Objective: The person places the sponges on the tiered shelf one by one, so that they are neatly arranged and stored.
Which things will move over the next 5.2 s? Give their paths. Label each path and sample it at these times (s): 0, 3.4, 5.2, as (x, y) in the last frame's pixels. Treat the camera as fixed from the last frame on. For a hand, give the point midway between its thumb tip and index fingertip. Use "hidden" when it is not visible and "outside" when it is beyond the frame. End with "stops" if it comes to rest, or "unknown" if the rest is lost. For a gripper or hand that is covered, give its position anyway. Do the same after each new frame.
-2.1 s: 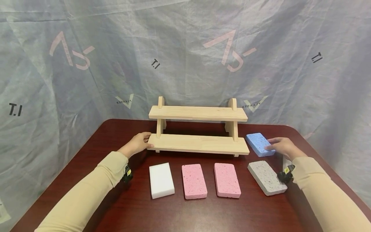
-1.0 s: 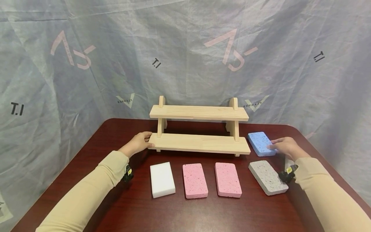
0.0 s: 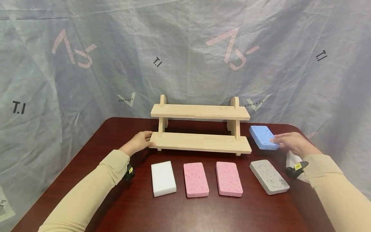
blue sponge: (264, 137) (269, 119) hidden
right hand: (278, 138) (284, 122) unknown

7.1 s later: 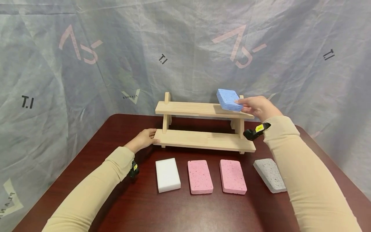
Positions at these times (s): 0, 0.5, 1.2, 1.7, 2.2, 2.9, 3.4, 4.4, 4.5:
blue sponge: (230, 100) (221, 100) (212, 100) (206, 101) (199, 101) (192, 100) (190, 101) (181, 102) (181, 102)
right hand: (245, 102) (238, 101) (227, 102) (220, 102) (216, 103) (210, 101) (208, 102) (198, 103) (197, 103)

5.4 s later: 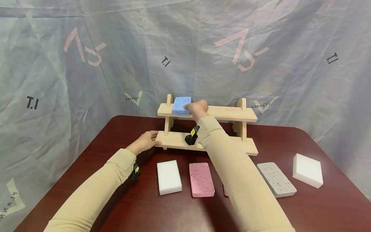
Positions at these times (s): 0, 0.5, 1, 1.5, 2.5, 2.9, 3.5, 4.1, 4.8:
right hand: (198, 105) (198, 106) (197, 106) (197, 106) (197, 106) (200, 105) (206, 104) (212, 107) (220, 107)

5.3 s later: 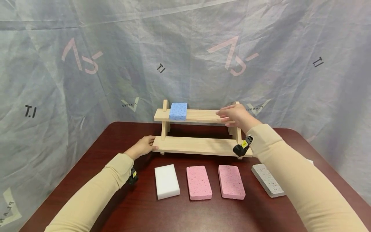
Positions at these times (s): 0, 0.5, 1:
right hand: (224, 111) (235, 112) (248, 111)

